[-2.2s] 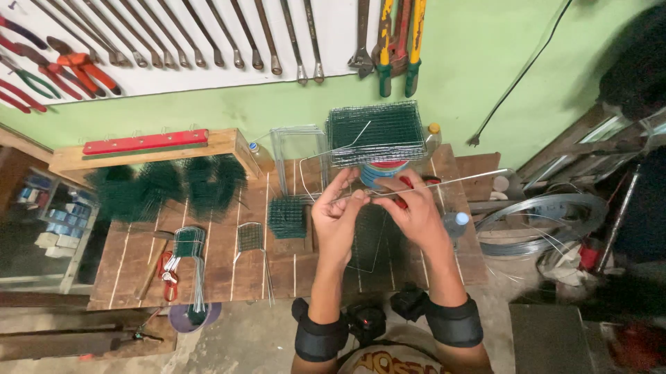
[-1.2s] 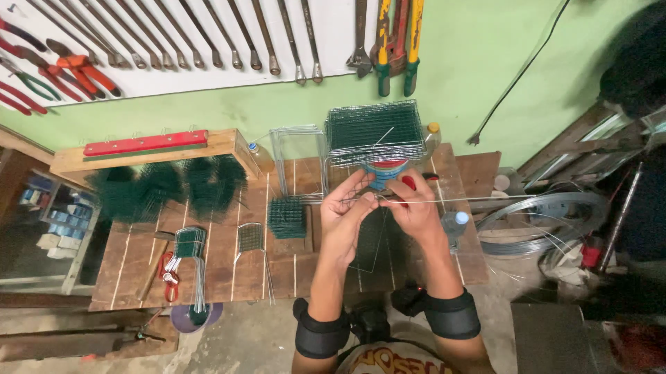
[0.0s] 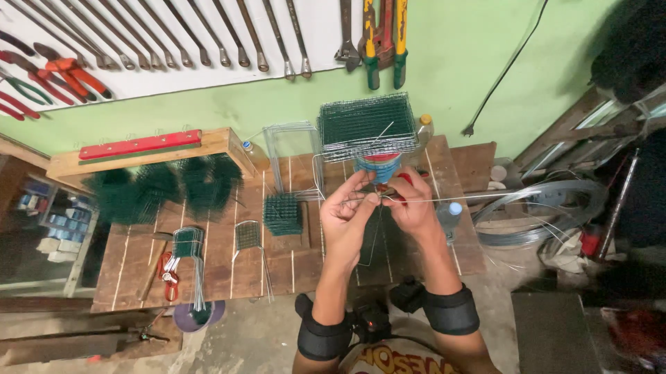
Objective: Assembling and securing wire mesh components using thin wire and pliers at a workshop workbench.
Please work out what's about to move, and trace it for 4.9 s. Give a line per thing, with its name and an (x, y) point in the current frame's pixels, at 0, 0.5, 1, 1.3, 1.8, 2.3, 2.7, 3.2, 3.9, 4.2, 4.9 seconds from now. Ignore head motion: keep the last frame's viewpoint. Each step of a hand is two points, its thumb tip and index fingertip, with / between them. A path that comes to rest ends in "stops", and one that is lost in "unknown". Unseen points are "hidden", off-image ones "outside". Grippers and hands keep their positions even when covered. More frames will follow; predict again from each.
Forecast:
bent wire frame with mesh panel: (354, 175) (359, 181) (351, 168) (353, 164) (339, 165) (311, 158) (290, 153) (277, 160) (278, 159) (281, 160) (278, 175)
small red-handled pliers: (399, 185) (400, 194) (396, 199) (402, 188) (397, 185) (368, 179) (341, 184) (320, 184) hidden hidden hidden
left hand: (374, 198)/(363, 170) (383, 200)/(377, 180) (366, 187)/(352, 163) (373, 195)/(353, 163) (350, 197)/(335, 161) (323, 193)/(308, 162) (297, 187)/(288, 154) (285, 185)/(280, 165) (287, 183)/(282, 157) (294, 185)/(287, 159) (278, 197)/(272, 180)
right hand: (378, 197)/(386, 182) (392, 201)/(389, 186) (380, 200)/(384, 180) (393, 183)/(387, 181) (385, 170)/(382, 181) (357, 167)/(359, 172) (338, 170)/(332, 173) (313, 176)/(313, 183) (304, 190)/(303, 178) (302, 190)/(306, 182) (293, 200)/(296, 203)

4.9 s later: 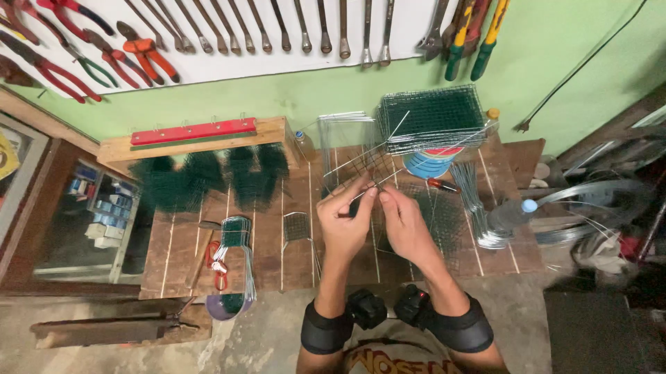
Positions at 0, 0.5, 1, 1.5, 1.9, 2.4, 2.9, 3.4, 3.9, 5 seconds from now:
bent wire frame with mesh panel: (368, 168) (366, 180) (363, 179) (371, 180) (367, 178) (358, 188) (349, 174) (349, 173) (358, 179) (367, 189)
small red-handled pliers: hidden hidden (395, 188) (396, 188) (394, 192) (391, 198) (388, 205) (394, 207) (394, 193) (403, 196)
left hand: (372, 191)/(366, 173) (355, 195)/(362, 186) (367, 211)/(364, 182) (374, 213)/(372, 186) (369, 203)/(365, 185) (360, 201)/(360, 191) (360, 201)/(351, 174) (356, 203)/(349, 174) (358, 208)/(356, 178) (371, 218)/(369, 186)
right hand: (384, 195)/(380, 198) (372, 198)/(374, 215) (379, 210)/(383, 199) (390, 206)/(388, 192) (378, 202)/(383, 193) (374, 203)/(377, 208) (374, 205)/(383, 199) (376, 215)/(382, 192) (371, 215)/(382, 202) (377, 221)/(394, 200)

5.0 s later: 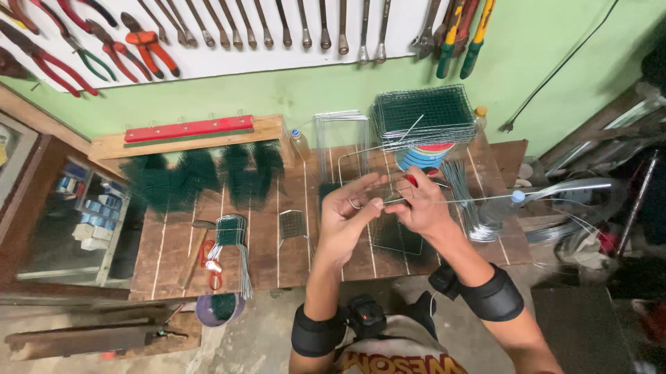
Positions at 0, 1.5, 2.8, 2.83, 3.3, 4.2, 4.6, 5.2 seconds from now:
bent wire frame with mesh panel: (373, 177) (385, 158) (386, 151) (387, 150) (385, 149) (389, 168) (372, 165) (376, 150)
small red-handled pliers: (407, 184) (434, 155) (423, 179) (423, 178) (420, 183) (439, 183) hidden hidden
left hand: (378, 203)/(376, 173) (377, 174)/(369, 152) (380, 182)/(379, 149) (380, 183)/(379, 150) (381, 174)/(375, 150) (391, 190)/(392, 172) (386, 183)/(384, 163) (394, 176)/(391, 160)
right hand: (382, 209)/(398, 188) (420, 154)/(420, 140) (402, 172)/(404, 178) (402, 172)/(404, 178) (400, 173)/(408, 182) (422, 174)/(421, 180) (411, 195)/(403, 188) (409, 181)/(400, 184)

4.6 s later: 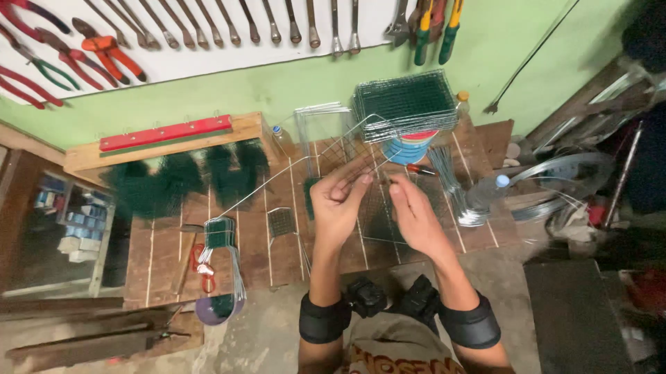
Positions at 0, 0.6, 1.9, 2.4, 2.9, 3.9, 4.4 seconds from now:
bent wire frame with mesh panel: (352, 159) (355, 143) (354, 157) (341, 137) (348, 142) (349, 156) (343, 166)
small red-handled pliers: hidden hidden hidden (390, 152) (391, 143) (379, 169) hidden
left hand: (366, 177)/(363, 157) (374, 169)/(370, 152) (368, 161)/(368, 148) (356, 167)/(351, 145) (358, 176)/(356, 149) (354, 183)/(347, 169) (353, 177)/(351, 166)
right hand: (393, 187)/(386, 180) (390, 173)/(381, 176) (388, 163)/(388, 176) (376, 166)/(380, 157) (373, 176)/(383, 148) (368, 178)/(372, 174) (373, 185)/(376, 183)

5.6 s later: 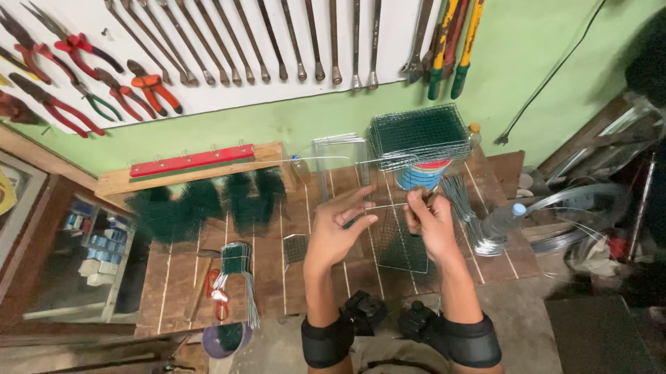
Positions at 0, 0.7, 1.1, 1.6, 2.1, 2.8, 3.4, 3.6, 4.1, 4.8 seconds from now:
bent wire frame with mesh panel: (383, 184) (375, 195) (380, 197) (381, 193) (390, 181) (387, 183) (388, 178) (387, 177) (384, 184) (378, 186)
small red-handled pliers: (425, 203) (417, 213) (419, 215) (421, 217) (426, 214) (424, 217) (422, 211) (421, 207) (414, 214) (413, 217)
left hand: (374, 218)/(372, 196) (361, 217)/(361, 203) (360, 220)/(363, 202) (362, 218)/(366, 200) (380, 217)/(380, 194) (373, 205)/(370, 194) (378, 213)/(370, 185) (382, 211)/(379, 183) (378, 211)/(373, 187) (372, 209)/(376, 191)
right hand: (414, 193)/(410, 207) (399, 207)/(401, 220) (403, 207)/(404, 220) (405, 209)/(405, 222) (424, 199)/(417, 214) (413, 205)/(408, 219) (413, 198)/(406, 212) (409, 197)/(402, 213) (398, 208)/(394, 220) (397, 209)/(395, 217)

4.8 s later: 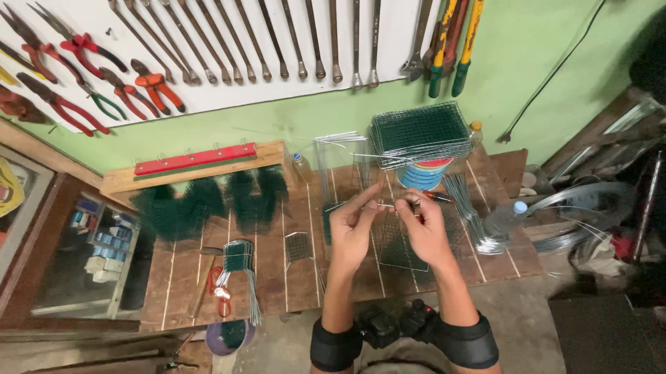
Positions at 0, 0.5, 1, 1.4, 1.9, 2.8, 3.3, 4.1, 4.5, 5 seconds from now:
bent wire frame with mesh panel: (379, 181) (365, 184) (367, 184) (375, 187) (373, 182) (391, 213) (402, 172) (395, 148) (374, 153) (379, 157)
small red-handled pliers: (415, 211) (414, 217) (415, 216) (417, 213) (412, 211) (435, 197) (453, 186) (441, 177) (419, 185) (423, 189)
left hand: (373, 203)/(377, 186) (378, 205)/(377, 191) (382, 206)/(380, 193) (386, 206)/(387, 197) (385, 204)/(385, 193) (373, 219)/(374, 187) (379, 182)/(348, 157) (379, 181)/(373, 160) (363, 174)/(361, 165) (365, 185)/(362, 170)
right hand: (398, 204)/(397, 211) (395, 211)/(395, 206) (395, 209)/(394, 206) (399, 204)/(396, 209) (400, 202)/(396, 210) (420, 193)/(412, 185) (433, 178)/(439, 191) (428, 162)/(430, 171) (413, 170)/(413, 177) (417, 178)/(416, 182)

